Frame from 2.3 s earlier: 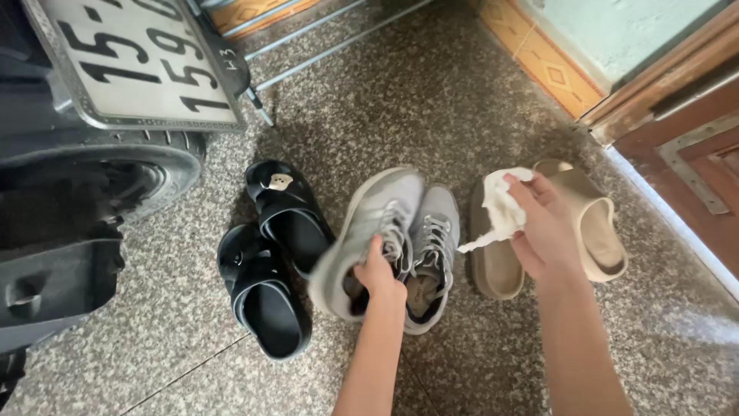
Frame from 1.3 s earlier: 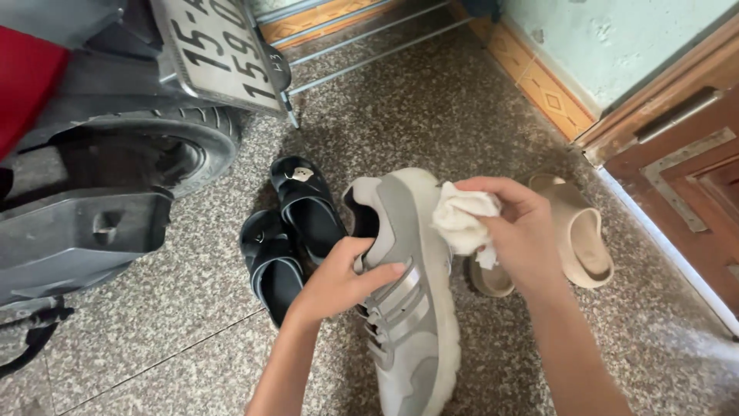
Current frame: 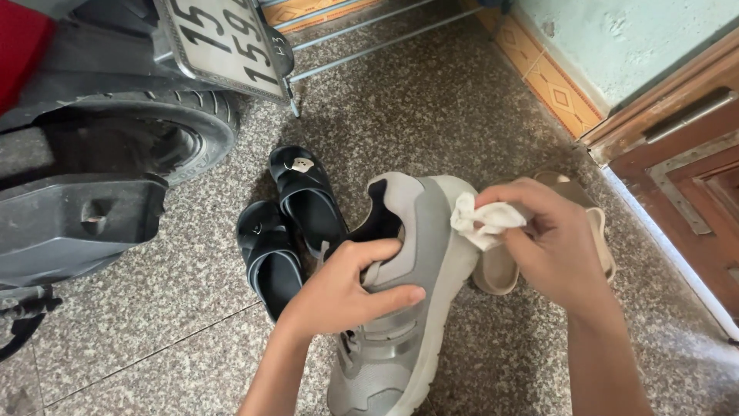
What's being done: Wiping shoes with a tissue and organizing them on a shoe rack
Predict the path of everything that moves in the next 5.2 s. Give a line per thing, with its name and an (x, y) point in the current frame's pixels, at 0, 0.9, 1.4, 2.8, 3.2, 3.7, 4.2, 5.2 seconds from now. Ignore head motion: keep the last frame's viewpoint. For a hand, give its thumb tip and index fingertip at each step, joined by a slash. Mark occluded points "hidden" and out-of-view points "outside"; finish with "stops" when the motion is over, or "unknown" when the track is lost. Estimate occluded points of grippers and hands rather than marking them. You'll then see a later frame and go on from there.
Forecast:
crumpled white tissue: (483, 221) (546, 239) (496, 203) (485, 237) (486, 240) (475, 243) (473, 233) (461, 248)
gray lace-up sneaker: (398, 295) (417, 297) (403, 283) (406, 290) (406, 286) (402, 285) (402, 282) (406, 273)
left hand: (420, 293)/(391, 283) (438, 334)/(398, 303) (431, 296)/(399, 277) (418, 290)/(407, 268) (415, 287)/(411, 257) (407, 286)/(406, 253) (405, 267)/(407, 242) (393, 239)/(399, 206)
right hand: (503, 228)/(481, 205) (553, 246)/(534, 213) (519, 222)/(500, 182) (519, 242)/(485, 223) (518, 248)/(490, 228) (492, 254)/(477, 226) (491, 241)/(478, 213) (477, 260)/(459, 240)

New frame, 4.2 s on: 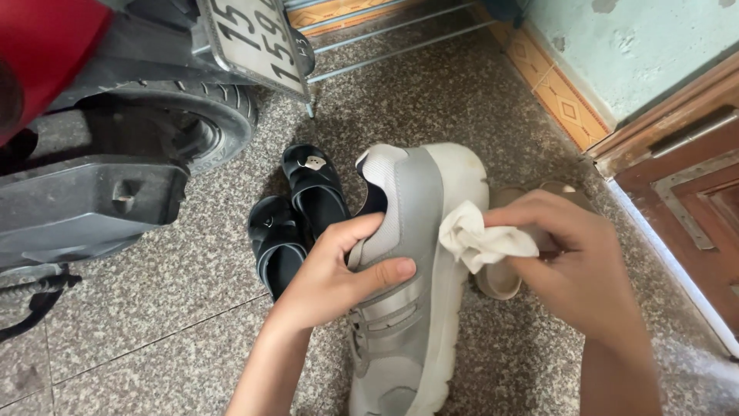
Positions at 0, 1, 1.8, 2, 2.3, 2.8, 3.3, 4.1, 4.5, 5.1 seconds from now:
crumpled white tissue: (480, 239) (468, 253) (472, 294) (472, 290) (473, 287) (490, 252) (452, 242) (477, 261) (495, 214) (462, 241)
gray lace-up sneaker: (410, 283) (414, 275) (412, 274) (405, 270) (398, 260) (378, 241) (397, 262) (417, 301) (417, 307) (429, 288)
left hand: (413, 268)/(416, 245) (403, 240)/(409, 210) (400, 230)/(403, 206) (387, 215)/(390, 193) (372, 203)/(374, 184) (367, 198)/(364, 180) (409, 240)/(408, 223) (447, 277)/(426, 273) (450, 281)/(418, 279) (418, 228)/(402, 248)
right hand: (498, 248)/(486, 220) (483, 266)/(467, 246) (484, 302)/(464, 284) (489, 301)/(465, 280) (486, 301)/(464, 277) (499, 267)/(482, 247) (475, 255)/(456, 226) (493, 273)/(474, 248) (513, 230)/(502, 199) (479, 261)/(461, 236)

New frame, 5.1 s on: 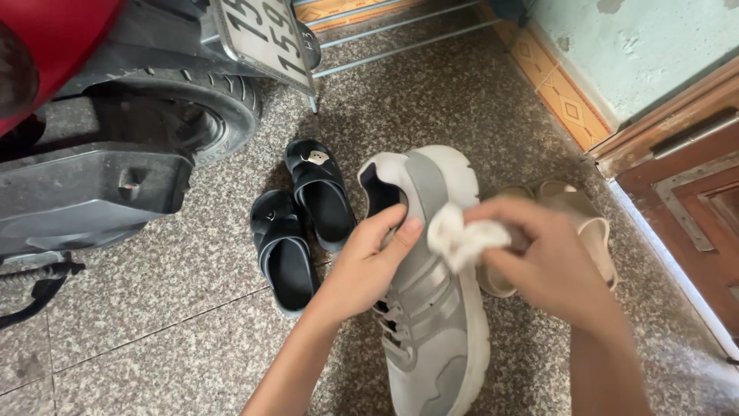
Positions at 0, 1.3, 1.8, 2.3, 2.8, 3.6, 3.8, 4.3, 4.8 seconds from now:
crumpled white tissue: (463, 237) (472, 199) (493, 188) (516, 188) (505, 186) (491, 190) (488, 191) (511, 182) (517, 190)
gray lace-up sneaker: (430, 283) (405, 215) (398, 220) (394, 222) (397, 216) (433, 200) (413, 207) (404, 245) (434, 219)
left hand: (420, 223)/(403, 242) (374, 214)/(378, 205) (405, 237)/(392, 213) (359, 220)/(364, 209) (344, 215)/(350, 209) (365, 226)/(383, 225) (353, 208)/(383, 211) (389, 250)/(388, 240) (376, 229)/(386, 227)
right hand: (480, 256)/(462, 232) (482, 216)/(480, 186) (496, 198)/(502, 178) (522, 204)/(527, 176) (508, 196)/(518, 177) (502, 203)/(502, 180) (496, 202)/(496, 182) (516, 196)/(521, 174) (530, 204)/(528, 175)

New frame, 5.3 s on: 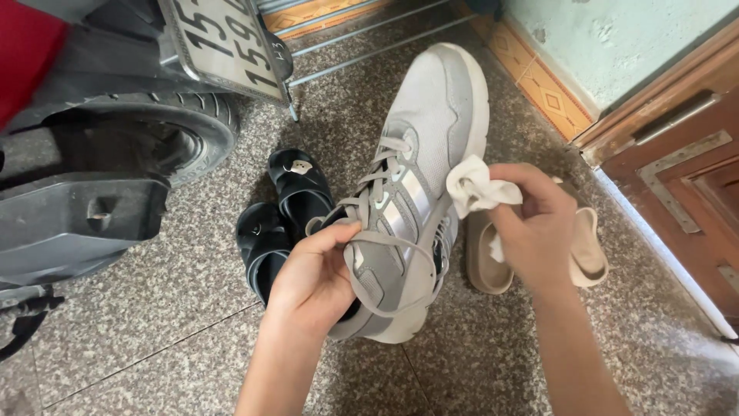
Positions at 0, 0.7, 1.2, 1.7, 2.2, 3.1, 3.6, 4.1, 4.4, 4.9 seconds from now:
crumpled white tissue: (478, 187) (426, 241) (410, 253) (400, 246) (479, 179) (491, 174) (501, 179) (539, 177) (520, 198) (464, 205)
gray lace-up sneaker: (410, 196) (363, 187) (346, 193) (356, 195) (362, 212) (323, 317) stops
gray lace-up sneaker: (443, 245) (443, 245) (443, 245) (443, 245) (443, 245) (419, 236) (408, 239) (428, 207) (408, 230) (419, 282)
left hand: (348, 225)/(357, 221) (334, 200)/(334, 200) (321, 197)/(329, 191) (333, 210)/(339, 203) (344, 225)/(345, 221) (412, 261)/(414, 267) (395, 241)/(397, 259) (396, 223)/(399, 226) (358, 239)/(369, 239) (376, 281)/(385, 283)
right hand: (488, 197)/(488, 174) (432, 250)/(422, 232) (422, 262)/(407, 239) (418, 252)/(400, 232) (487, 193)/(484, 170) (495, 182)/(495, 164) (507, 188)/(508, 167) (543, 191)/(544, 164) (527, 208)/(516, 189) (486, 218)/(469, 192)

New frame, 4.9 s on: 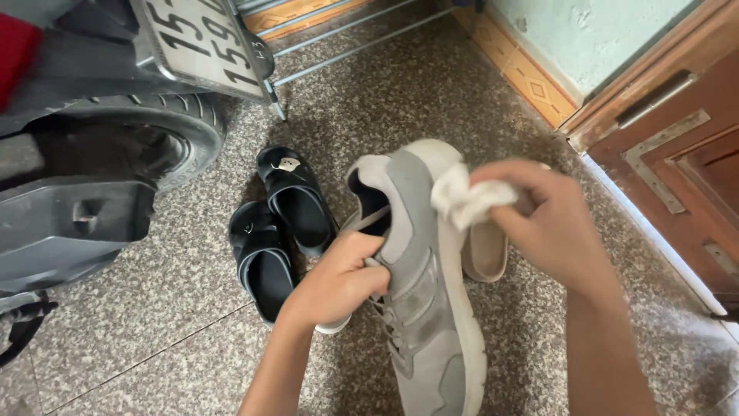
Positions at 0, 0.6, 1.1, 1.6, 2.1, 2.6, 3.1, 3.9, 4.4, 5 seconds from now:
crumpled white tissue: (468, 196) (466, 183) (452, 235) (446, 291) (449, 240) (451, 235) (486, 263) (481, 281) (494, 255) (486, 234)
gray lace-up sneaker: (425, 277) (420, 297) (427, 295) (430, 292) (414, 280) (398, 271) (386, 274) (368, 264) (369, 266) (351, 260)
left hand: (383, 277)/(392, 278) (396, 289)/(391, 283) (399, 281)/(397, 281) (393, 271)/(396, 275) (371, 239)/(379, 245) (385, 251)/(383, 250) (390, 257)/(388, 256) (364, 228)/(358, 236) (363, 218)/(363, 222) (331, 194)/(327, 211)
right hand: (491, 208)/(472, 183) (480, 194)/(473, 170) (476, 249)/(454, 228) (465, 296)/(441, 277) (462, 257)/(446, 236) (461, 243)/(448, 226) (492, 268)/(472, 261) (502, 286)/(473, 274) (502, 271)/(476, 256) (502, 239)/(482, 229)

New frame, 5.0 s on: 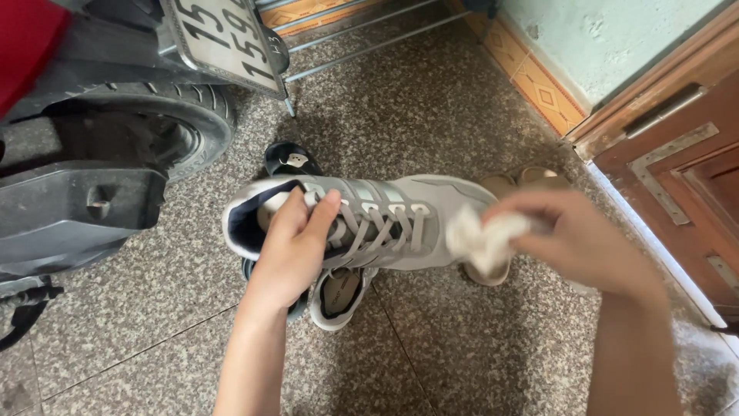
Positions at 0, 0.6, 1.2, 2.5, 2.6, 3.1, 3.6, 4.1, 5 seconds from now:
crumpled white tissue: (484, 237) (498, 218) (531, 193) (462, 243) (473, 206) (454, 236) (416, 206) (440, 210) (421, 230)
gray lace-up sneaker: (369, 223) (371, 227) (379, 229) (392, 200) (392, 200) (406, 200) (405, 194) (398, 194) (372, 179)
left hand: (334, 195)/(329, 213) (333, 196)/(329, 217) (332, 195)/(343, 204) (323, 191)/(341, 205) (323, 191)/(343, 200) (326, 195)/(353, 195) (322, 201)/(346, 199) (323, 203)/(347, 199) (309, 205)/(331, 192)
right hand: (499, 242)/(480, 233) (515, 221)/(498, 210) (556, 205)/(543, 181) (475, 249)/(457, 234) (493, 214)/(477, 196) (473, 245)/(453, 227) (433, 218)/(422, 197) (470, 225)/(452, 200) (439, 234)/(425, 216)

